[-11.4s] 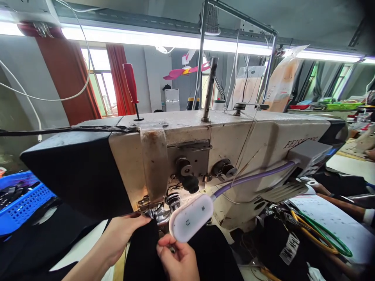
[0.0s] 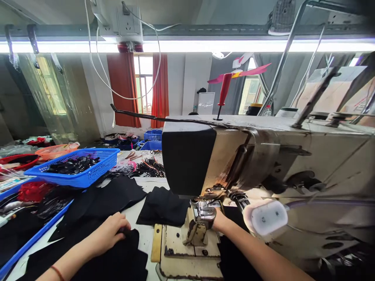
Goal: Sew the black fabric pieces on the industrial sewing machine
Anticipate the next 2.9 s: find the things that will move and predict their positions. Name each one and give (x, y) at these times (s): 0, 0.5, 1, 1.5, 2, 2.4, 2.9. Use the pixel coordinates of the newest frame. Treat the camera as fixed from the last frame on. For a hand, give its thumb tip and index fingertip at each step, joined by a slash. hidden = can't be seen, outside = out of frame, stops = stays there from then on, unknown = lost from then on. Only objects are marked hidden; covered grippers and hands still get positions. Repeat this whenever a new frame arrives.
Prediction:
black fabric piece: (117, 256) (135, 262) outside (193, 277) outside outside (197, 274)
black fabric piece: (236, 254) outside outside outside outside outside outside
left hand: (121, 238)/(129, 236) (139, 235)/(143, 230) (190, 259)/(198, 275) (192, 256)/(196, 258) (198, 255)/(198, 258) (199, 251)/(200, 252) (204, 243)/(195, 244)

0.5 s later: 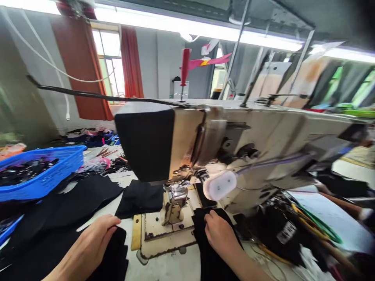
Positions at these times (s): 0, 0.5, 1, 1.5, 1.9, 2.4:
black fabric piece: (112, 254) (177, 252) (171, 249) (173, 253) (174, 252) (172, 245)
black fabric piece: (211, 251) (217, 251) (219, 252) (218, 260) (228, 255) (193, 254)
left hand: (116, 228)/(120, 223) (168, 235)/(175, 246) (170, 232)/(174, 232) (174, 230)/(175, 232) (174, 226)/(176, 227) (178, 218)/(171, 221)
right hand: (212, 225)/(206, 225) (211, 229)/(212, 232) (210, 224)/(212, 229) (214, 242)/(208, 233) (222, 225)/(219, 225) (193, 237)/(190, 239)

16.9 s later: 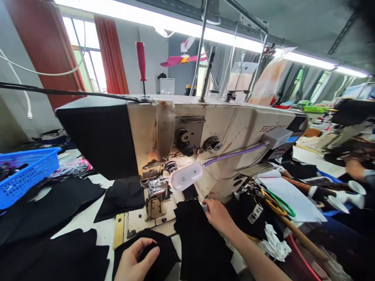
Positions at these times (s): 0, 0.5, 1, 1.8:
black fabric piece: (167, 256) (166, 258) (167, 259) (164, 263)
small thread snips: (205, 208) (205, 207) (179, 229) (177, 251)
left hand: (159, 244)/(157, 246) (160, 240)/(155, 246) (167, 244)/(165, 246) (166, 246)/(164, 252)
right hand: (208, 209)/(202, 205) (211, 209)/(208, 210) (183, 225)/(175, 225) (172, 232)/(175, 251)

